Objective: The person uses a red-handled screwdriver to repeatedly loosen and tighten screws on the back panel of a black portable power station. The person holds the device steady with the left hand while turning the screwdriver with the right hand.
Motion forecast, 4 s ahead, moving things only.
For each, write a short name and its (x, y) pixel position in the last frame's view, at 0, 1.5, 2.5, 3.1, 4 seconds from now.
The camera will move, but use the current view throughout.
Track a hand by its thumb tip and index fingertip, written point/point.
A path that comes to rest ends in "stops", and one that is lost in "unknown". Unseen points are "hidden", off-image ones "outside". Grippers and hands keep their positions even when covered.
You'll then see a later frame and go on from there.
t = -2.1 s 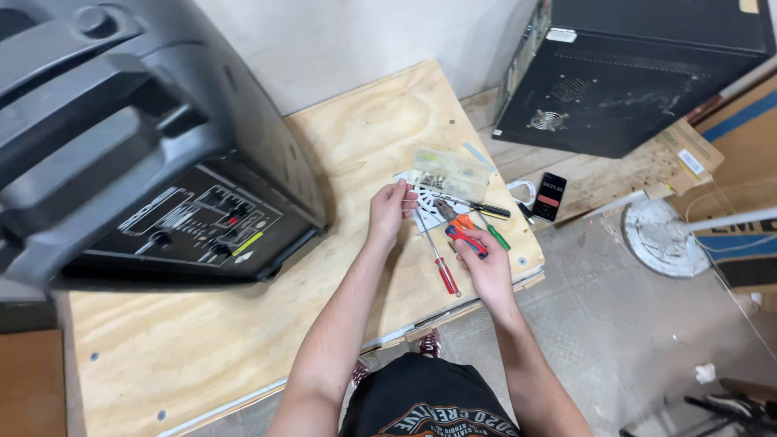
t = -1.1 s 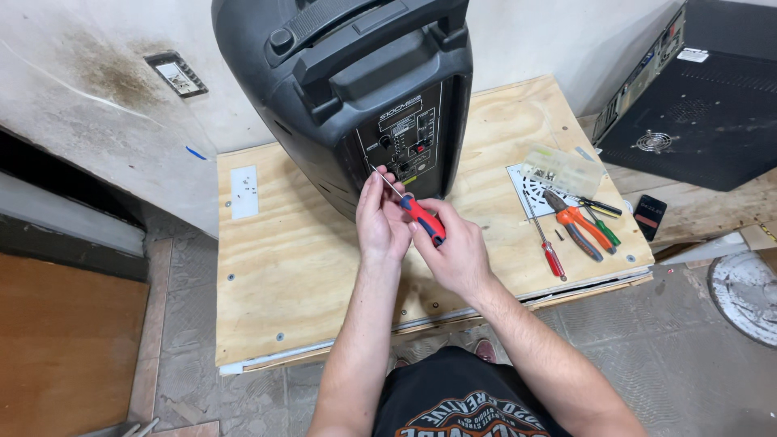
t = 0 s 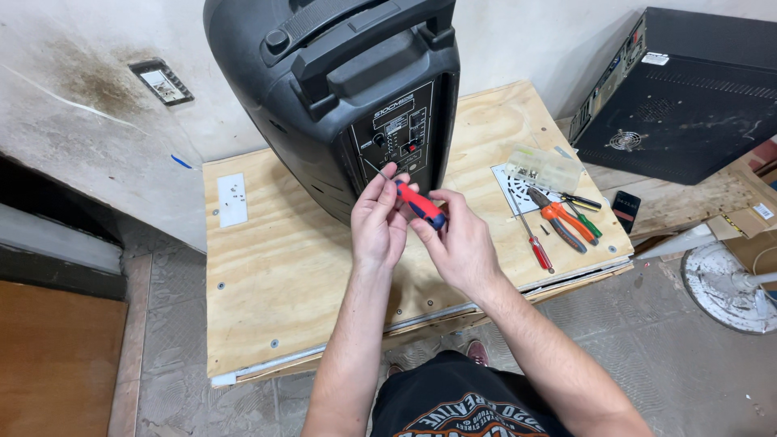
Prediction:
red and blue screwdriver: (412, 199) (413, 206) (403, 209) stops
left hand: (392, 184)/(392, 167) (405, 185)/(397, 173) (396, 189)/(370, 162) (393, 192)/(365, 160) (385, 197)/(362, 163)
right hand: (416, 217)/(434, 192) (414, 224)/(419, 197) (416, 233)/(404, 219) (417, 239)/(431, 210) (409, 241)/(426, 203)

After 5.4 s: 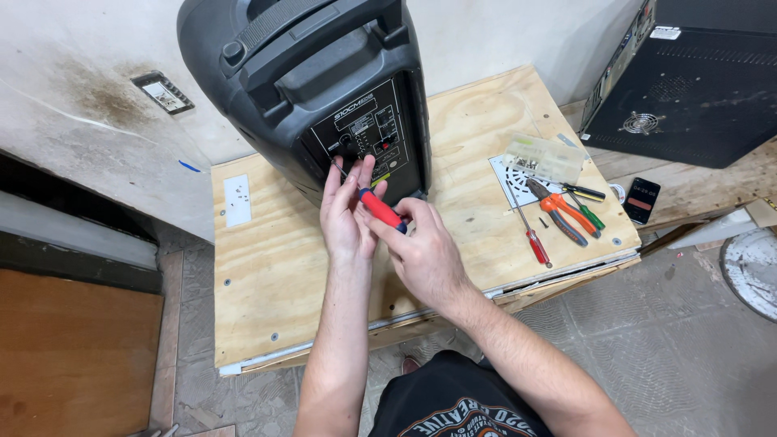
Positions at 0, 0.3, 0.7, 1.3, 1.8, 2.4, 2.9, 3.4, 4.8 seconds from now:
red and blue screwdriver: (374, 205) (374, 202) (373, 208) (382, 207) (453, 196) (398, 170) (479, 179) (533, 171) (424, 151)
left hand: (355, 181)/(341, 157) (351, 179)/(340, 157) (342, 173)/(341, 155) (331, 162)/(343, 158) (357, 171)/(361, 167) (378, 179)/(376, 169) (379, 180)/(370, 168) (370, 189)/(371, 178) (385, 186)/(378, 171)
right hand: (385, 233)/(373, 220) (389, 230)/(380, 203) (383, 230)/(380, 203) (398, 229)/(389, 208) (435, 213)/(447, 192) (377, 171)/(375, 160) (462, 179)/(462, 171) (528, 175)/(529, 179) (406, 153)/(404, 162)

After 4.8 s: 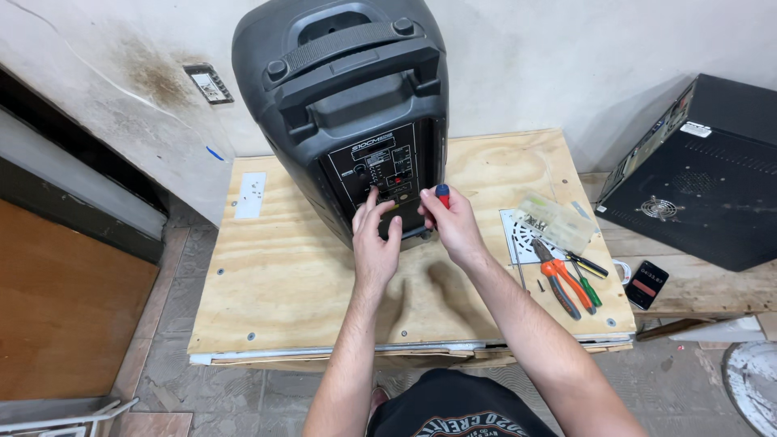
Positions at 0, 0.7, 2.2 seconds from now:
red and blue screwdriver: (442, 194) (440, 175) (435, 166)
black control panel: (376, 168) (375, 171) (372, 191)
left hand: (397, 219)/(393, 203) (389, 221)/(377, 202) (379, 231)/(363, 212)
right hand: (424, 193)/(420, 200) (424, 172)/(425, 147) (419, 160)/(411, 159)

